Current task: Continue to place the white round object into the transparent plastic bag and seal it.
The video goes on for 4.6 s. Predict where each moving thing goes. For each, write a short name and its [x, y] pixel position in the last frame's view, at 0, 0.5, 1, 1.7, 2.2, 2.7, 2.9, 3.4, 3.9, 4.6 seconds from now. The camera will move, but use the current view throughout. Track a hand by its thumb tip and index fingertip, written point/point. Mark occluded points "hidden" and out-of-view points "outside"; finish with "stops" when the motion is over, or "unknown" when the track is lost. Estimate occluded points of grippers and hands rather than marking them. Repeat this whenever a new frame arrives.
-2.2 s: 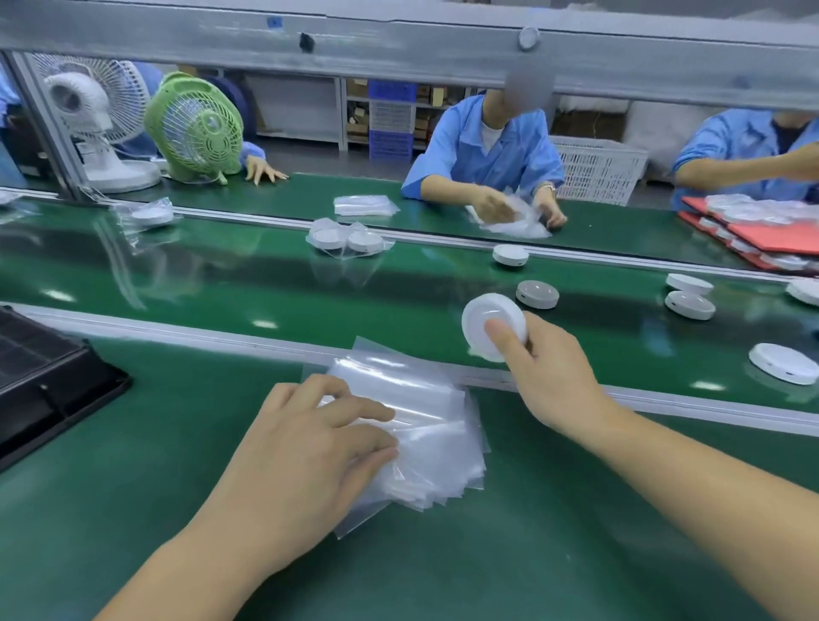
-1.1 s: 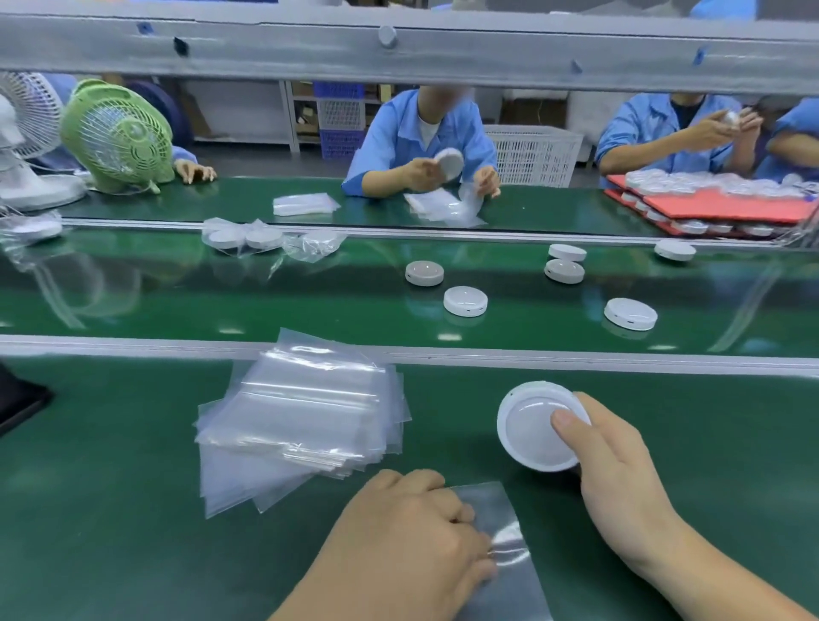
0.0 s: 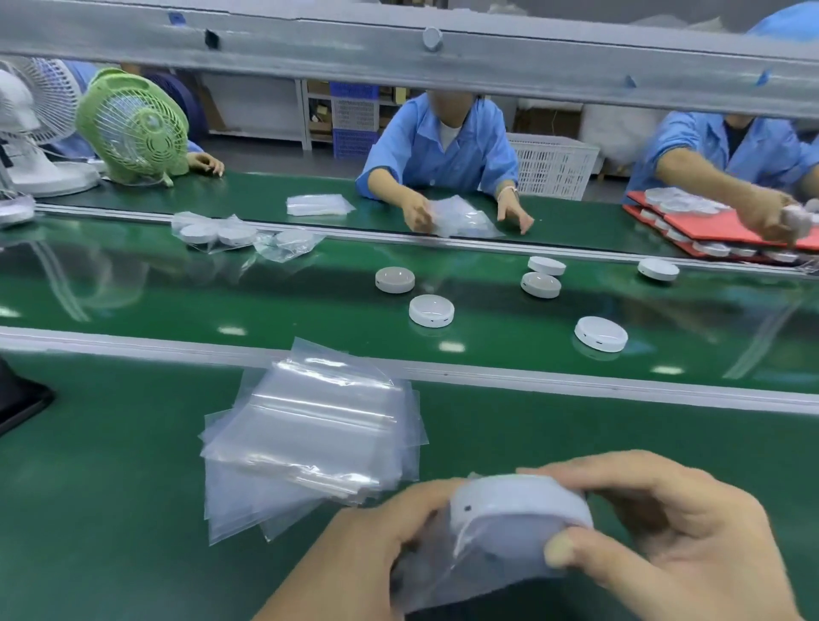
white round puck: [518, 515] [405, 419] [372, 233] stops
white round puck: [431, 311] [431, 311] [431, 311] [483, 364] [497, 420] [521, 406] [524, 424] [494, 439] [457, 298] [329, 266]
white round puck: [600, 334] [600, 334] [600, 334] [600, 334] [600, 334] [600, 334] [600, 334] [600, 334] [600, 334] [482, 341]
clear plastic bag: [467, 557] [402, 431] [365, 233] stops
clear plastic bag: hidden hidden hidden [369, 432] [398, 435] [430, 468] [434, 466] [456, 427] [443, 294] [329, 261]
clear plastic bag: hidden hidden hidden hidden hidden hidden hidden hidden [376, 445] [475, 477]
left hand: [438, 566]/[443, 555] [399, 425]/[392, 361] [345, 463]/[349, 466] [394, 417]/[386, 431] [414, 494]/[412, 498] [457, 470]/[460, 461] [449, 520]/[445, 524] [497, 501]/[490, 425] [377, 402]/[371, 392] [443, 522]/[453, 493]
right hand: [547, 537]/[543, 472] [408, 387]/[412, 369] [375, 285]/[388, 285] [490, 357]/[467, 334] [505, 447]/[500, 416] [532, 432]/[536, 404] [537, 452]/[539, 424] [501, 468]/[513, 436] [453, 300]/[448, 290] [476, 290]/[459, 312]

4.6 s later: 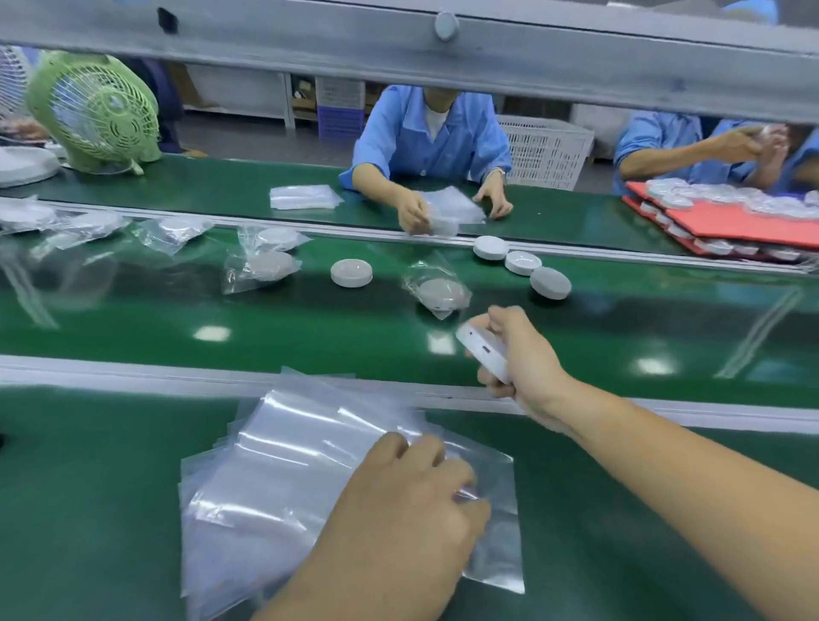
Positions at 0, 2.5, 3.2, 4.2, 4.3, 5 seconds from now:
white round puck: [484, 352] [420, 267] stops
white round puck: [550, 283] [550, 283] [550, 283] [450, 334] [487, 325] [544, 256]
clear plastic bag: [484, 519] [412, 261] stops
clear plastic bag: hidden hidden [496, 417] [447, 311] [497, 319] [535, 255]

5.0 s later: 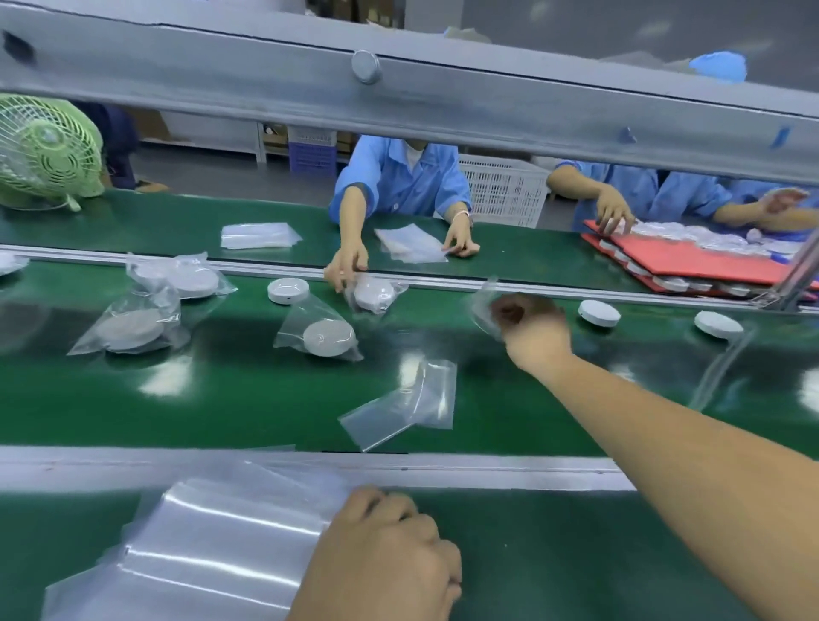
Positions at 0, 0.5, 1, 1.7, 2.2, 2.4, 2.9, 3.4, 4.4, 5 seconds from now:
white round puck: [563, 371] [563, 371] [495, 342] outside hidden hidden hidden [463, 351] [172, 463] [172, 463]
clear plastic bag: [381, 417] [370, 402] [377, 402] outside outside outside hidden [453, 349] [156, 488] [156, 488]
clear plastic bag: [435, 393] [435, 393] [435, 393] [435, 393] [435, 393] [435, 393] [435, 393] [551, 574] [455, 541] [468, 577]
left hand: outside [383, 440]/[373, 376] [368, 413]/[367, 391] outside/[458, 604] outside outside [508, 520]/[479, 492] [552, 611]/[568, 536] outside/[449, 596] outside
right hand: [500, 315]/[486, 315] [389, 401]/[388, 408] [463, 353]/[498, 324] [535, 463]/[486, 462] outside/[520, 601] outside [481, 564]/[478, 528] [470, 350]/[459, 346] [491, 598]/[496, 569] [525, 541]/[528, 529]

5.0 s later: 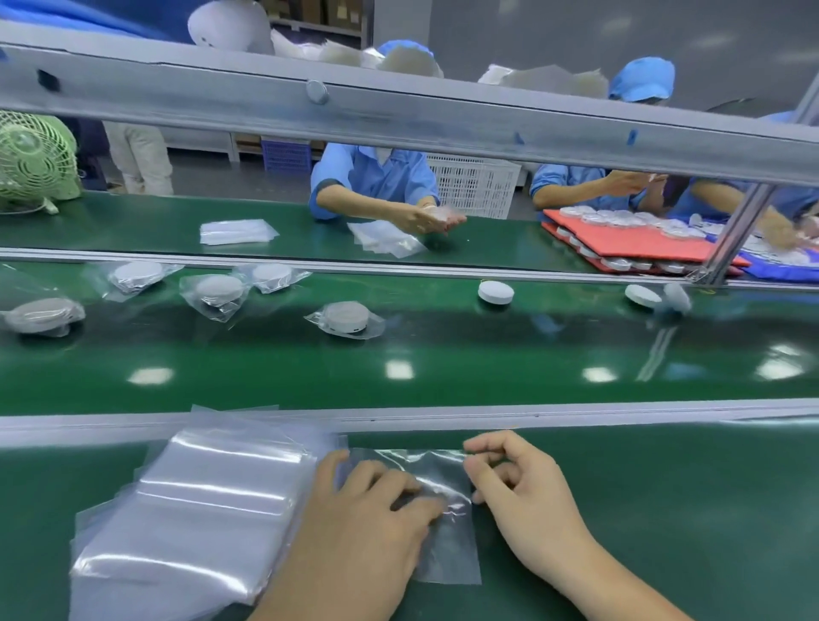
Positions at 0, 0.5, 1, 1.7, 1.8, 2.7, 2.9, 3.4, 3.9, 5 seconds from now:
white round puck: [676, 300] [676, 300] [676, 300] [676, 300] [676, 300] [676, 300] [676, 300] [676, 300] [676, 300] [490, 301]
clear plastic bag: [433, 512] [422, 524] [418, 519] [419, 523] [431, 512] [434, 516] [431, 519] [433, 521] [432, 523] [409, 363]
left hand: [422, 565]/[432, 535] [445, 537]/[443, 531] [442, 523]/[440, 511] [429, 569]/[433, 562] [422, 560]/[443, 556] [442, 528]/[448, 479] [428, 542]/[444, 506] [425, 548]/[446, 511] [424, 536]/[450, 484] [407, 369]/[414, 367]
right hand: [466, 460]/[465, 446] [456, 468]/[451, 459] [455, 470]/[450, 461] [481, 462]/[463, 440] [464, 475]/[449, 438] [485, 444]/[449, 460] [484, 443]/[448, 460] [471, 454]/[445, 476] [450, 475]/[441, 480] [511, 316]/[492, 308]

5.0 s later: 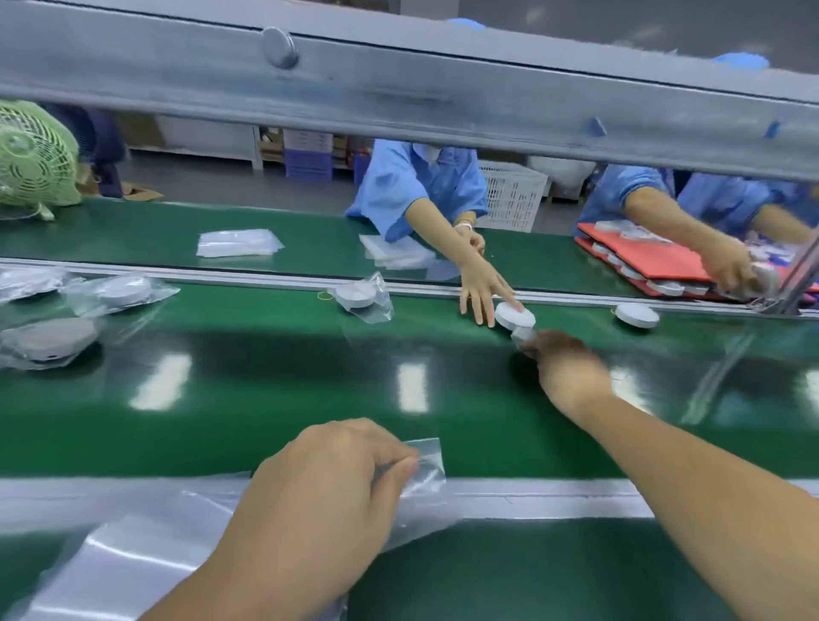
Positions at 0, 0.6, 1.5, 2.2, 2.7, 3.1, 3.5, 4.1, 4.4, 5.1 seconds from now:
white round puck: [526, 339] hidden [402, 348] hidden hidden hidden hidden hidden hidden hidden
clear plastic bag: [416, 493] hidden [406, 351] hidden hidden hidden hidden hidden hidden hidden
stack of clear plastic bags: [154, 563] [154, 563] outside [209, 612] outside outside outside outside outside outside
left hand: [416, 451]/[426, 445] outside/[484, 600] [260, 544]/[275, 531] outside/[119, 555] outside/[142, 582] outside/[189, 607] [197, 612]/outside outside/[398, 617] outside/[390, 602] outside/[263, 546]
right hand: [548, 354]/[524, 342] outside/[502, 611] [385, 382]/[392, 366] outside/[214, 584] [198, 594]/[235, 507] [224, 580]/[259, 476] [460, 537]/[422, 529] [453, 543]/[414, 547] [469, 544]/[424, 567] outside

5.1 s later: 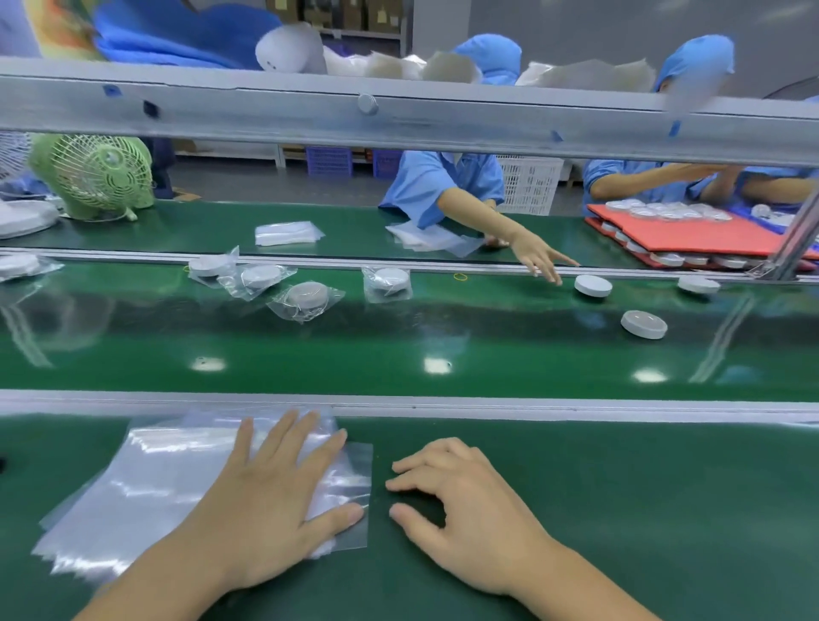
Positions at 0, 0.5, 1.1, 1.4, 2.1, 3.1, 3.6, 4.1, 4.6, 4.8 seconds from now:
white round puck: [644, 324] [644, 324] [644, 324] [644, 324] [644, 324] [498, 313] [438, 352] [371, 416] [332, 368] [419, 326]
clear plastic bag: [343, 495] [343, 495] [343, 495] [343, 495] [383, 520] [400, 472] [379, 438] [405, 452] [404, 436] [427, 336]
stack of clear plastic bags: [186, 497] [213, 503] [247, 497] [257, 495] [207, 492] stops
left hand: [360, 506]/[348, 422] [293, 458]/[278, 396] [219, 464]/[202, 409] [227, 460]/[200, 407] [409, 475]/[389, 473] [404, 476]/[412, 475] [385, 422]/[393, 425] [459, 480]/[443, 410] [388, 408]/[375, 383] [397, 468]/[396, 427]
right hand: [392, 507]/[382, 479] [426, 462]/[415, 451] [379, 535]/[359, 492] [381, 537]/[358, 500] [483, 436]/[462, 426] [487, 330]/[510, 320] [479, 350]/[454, 328] [461, 429]/[433, 404] [398, 395]/[431, 406] [462, 315]/[457, 320]

